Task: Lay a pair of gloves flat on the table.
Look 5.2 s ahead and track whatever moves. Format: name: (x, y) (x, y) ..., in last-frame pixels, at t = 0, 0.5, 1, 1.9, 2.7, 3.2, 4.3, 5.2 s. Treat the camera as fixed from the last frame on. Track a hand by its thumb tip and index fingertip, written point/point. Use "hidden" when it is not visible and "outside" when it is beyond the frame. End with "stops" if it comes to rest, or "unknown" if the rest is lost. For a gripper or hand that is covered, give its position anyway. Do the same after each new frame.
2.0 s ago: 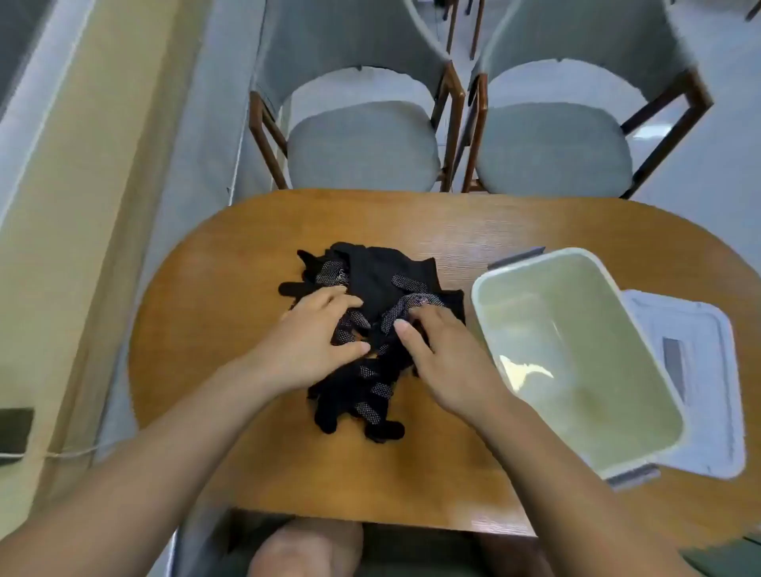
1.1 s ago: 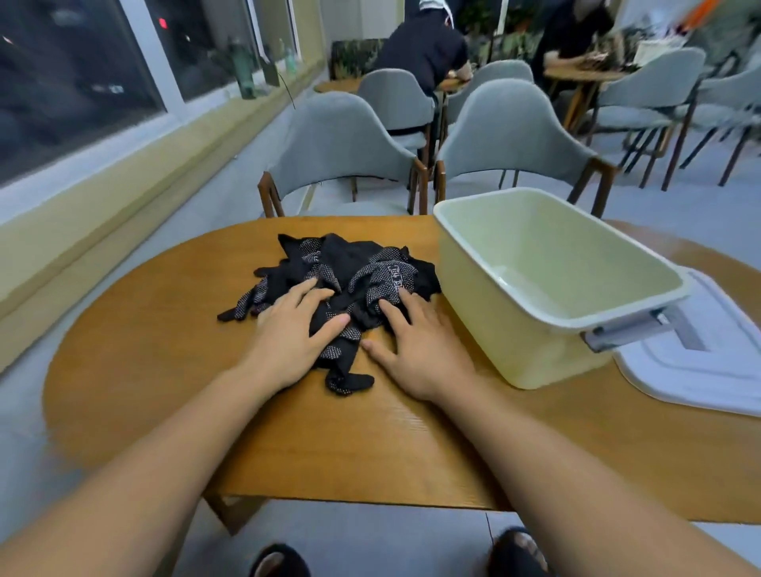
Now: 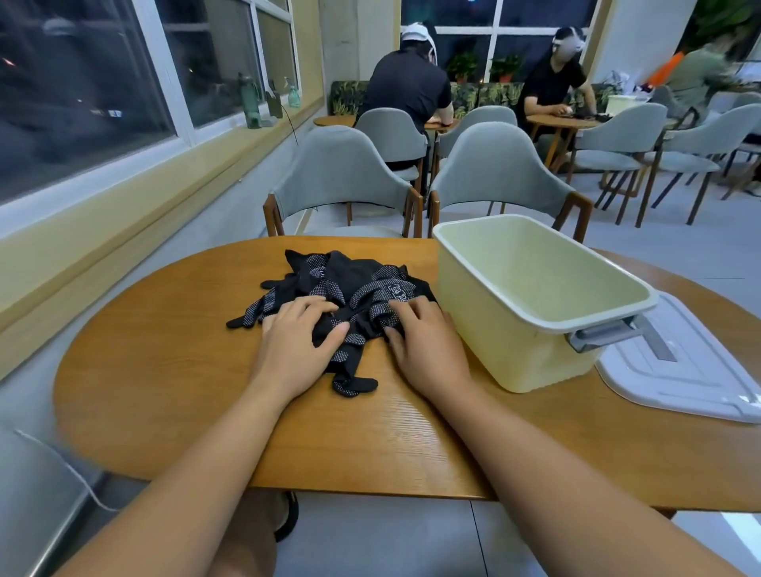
black dotted work glove: (385, 296) (376, 297) (366, 301) (383, 397) (448, 488) outside outside hidden
black dotted work glove: hidden hidden hidden (384, 376) (384, 376) (384, 376) (384, 376) (411, 421)
left hand: (342, 322)/(337, 307) (340, 322)/(335, 307) (349, 325)/(332, 283) (388, 339)/(384, 352) (418, 522)/(428, 482) outside outside (406, 436)/(418, 416)
right hand: (392, 326)/(394, 309) (394, 294)/(391, 293) (381, 224)/(377, 232) (414, 399)/(397, 420) (495, 407)/(407, 418) (485, 423)/(408, 446) (454, 451)/(424, 448) outside/(414, 570)

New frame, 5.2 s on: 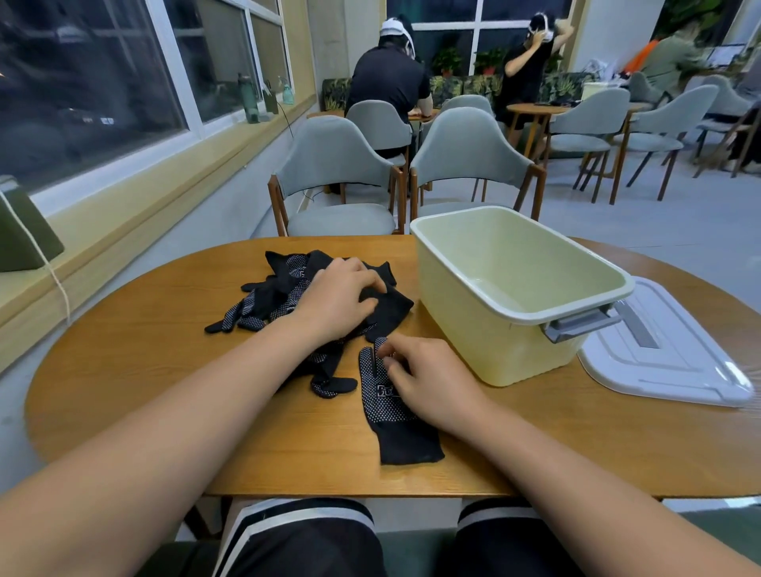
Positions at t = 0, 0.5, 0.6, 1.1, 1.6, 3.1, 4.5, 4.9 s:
black dotted work glove: (383, 305) (391, 294) (393, 293) (365, 290) (373, 289) (344, 286) (366, 296) (341, 309)
left hand: (375, 295)/(383, 286) (404, 304)/(395, 290) (395, 299)/(395, 288) (357, 251)/(367, 259) (359, 255)/(366, 252) (320, 280)/(321, 258) (333, 332)/(338, 316) (293, 297)/(323, 321)
right hand: (386, 355)/(377, 353) (407, 340)/(393, 339) (412, 337)/(399, 336) (395, 320)/(403, 286) (397, 253)/(400, 255) (372, 264)/(306, 326) (395, 244)/(344, 264) (367, 254)/(316, 276)

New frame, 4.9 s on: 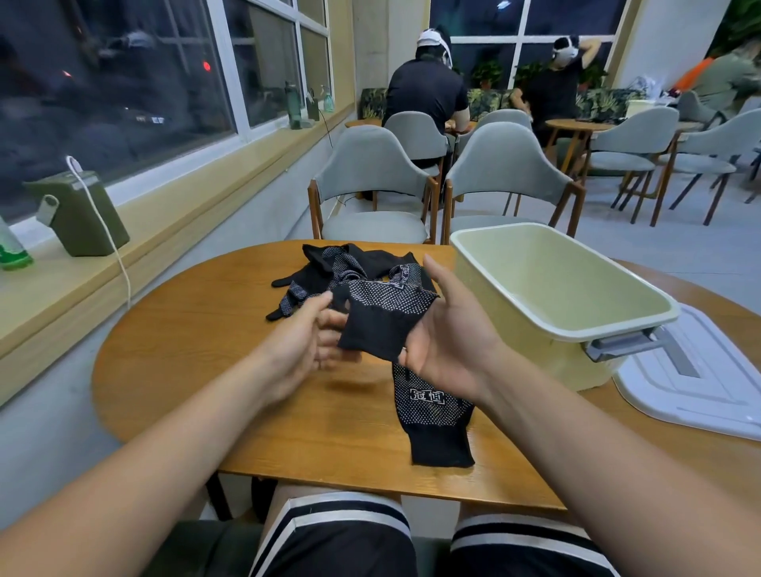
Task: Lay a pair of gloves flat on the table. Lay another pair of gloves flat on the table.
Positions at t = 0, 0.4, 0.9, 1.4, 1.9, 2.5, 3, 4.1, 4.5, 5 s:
black dotted work glove: (383, 313) (318, 356) (310, 382) (312, 392) (313, 393) (320, 392) stops
left hand: (337, 298)/(362, 323) (295, 278)/(344, 300) (334, 374)/(333, 306) (331, 374)/(336, 337) (331, 412)/(333, 345) (333, 407)/(339, 355) (347, 330)/(346, 318) (346, 284)/(347, 289) (449, 252)/(440, 266) (493, 269)/(492, 265)
right hand: (414, 263)/(362, 280) (339, 312)/(299, 329) (314, 399)/(306, 414) (346, 381)/(341, 394) (341, 352)/(340, 360) (350, 403)/(344, 386) (425, 363)/(425, 364) (439, 360)/(442, 371) stops

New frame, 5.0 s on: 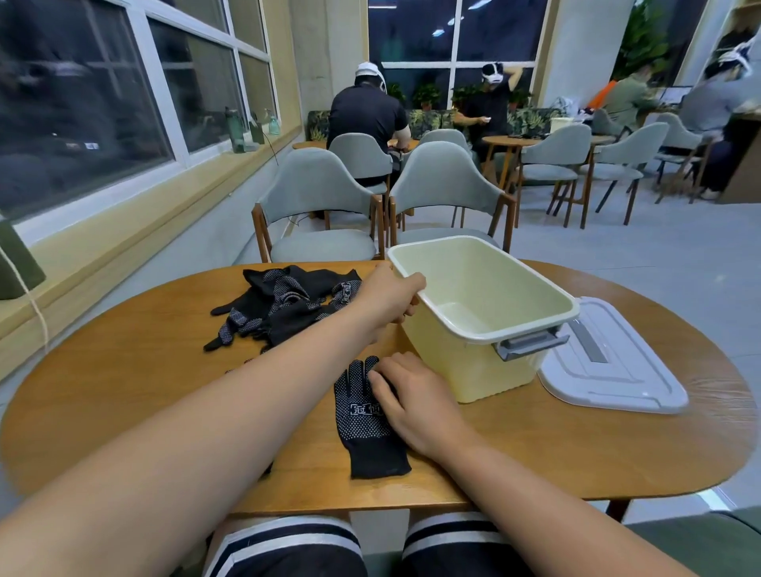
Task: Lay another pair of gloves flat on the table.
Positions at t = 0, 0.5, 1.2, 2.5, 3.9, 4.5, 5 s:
black dotted work glove: (291, 322) (291, 322) (291, 322) (293, 304) (303, 319) (272, 325) (229, 320)
pale yellow plastic storage box: (478, 315) (515, 326) stops
left hand: (418, 282)/(418, 278) (443, 281)/(453, 280) (319, 304)/(322, 301) (272, 243)/(282, 240) (277, 240)/(288, 231) (323, 322)/(327, 296) (276, 279)/(286, 270)
right hand: (374, 372)/(378, 383) (375, 371)/(379, 384) (375, 368)/(383, 386) (374, 367)/(385, 386) (350, 320)/(346, 319) (329, 295)/(322, 299) (343, 268)/(316, 296)

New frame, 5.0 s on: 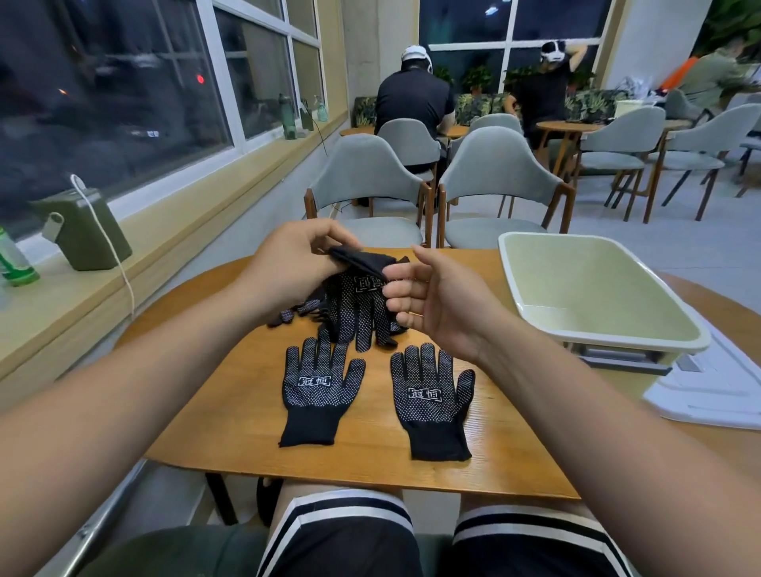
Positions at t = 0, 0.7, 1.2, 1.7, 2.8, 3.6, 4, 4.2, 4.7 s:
black dotted work glove: (361, 289) (319, 316) (348, 324) stops
black dotted work glove: hidden (391, 312) (391, 312) (396, 323) (403, 276) (412, 283) (437, 310) (440, 345) (435, 376)
left hand: (346, 260)/(356, 252) (269, 301)/(289, 296) (363, 296)/(364, 297) (420, 306)/(398, 318) (381, 218)/(400, 216) (410, 255)/(420, 251) (420, 332)/(431, 324) (435, 381)/(444, 373) (443, 431)/(453, 419)
right hand: (412, 252)/(384, 278) (433, 310)/(412, 329) (453, 330)/(441, 354) (457, 324)/(442, 349) (451, 330)/(442, 360) (472, 260)/(406, 296) (478, 273)/(414, 298) (475, 289)/(417, 324) (470, 298)/(420, 341)

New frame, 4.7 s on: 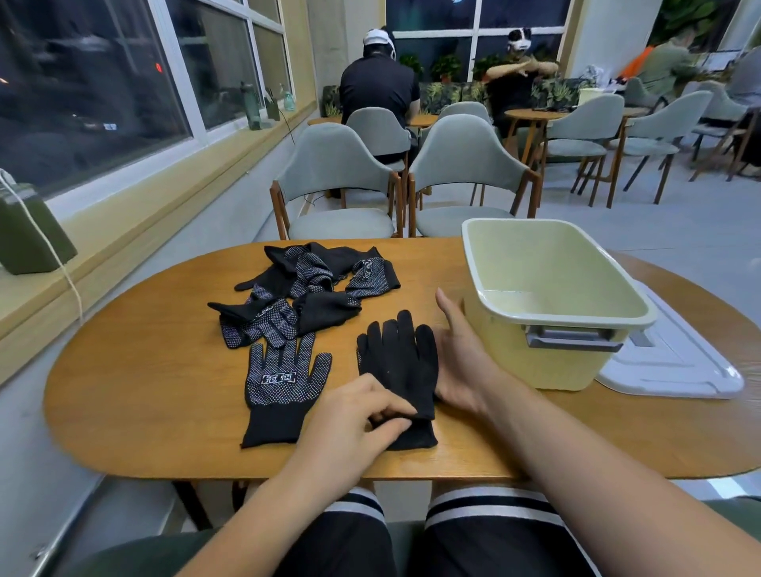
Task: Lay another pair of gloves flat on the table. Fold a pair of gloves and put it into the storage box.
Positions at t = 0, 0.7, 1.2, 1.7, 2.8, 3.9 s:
black dotted work glove: (400, 366) (398, 388) (399, 389) (396, 384) (398, 381) (393, 378)
left hand: (408, 421)/(418, 408) (386, 407)/(394, 400) (354, 339)/(359, 332) (360, 347)/(359, 350) (376, 365)/(372, 353) (402, 439)/(401, 436)
right hand: (432, 286)/(387, 332) (418, 362)/(416, 327) (412, 436)/(417, 414) (417, 433)/(419, 431) (408, 434)/(410, 414) (420, 427)/(412, 406)

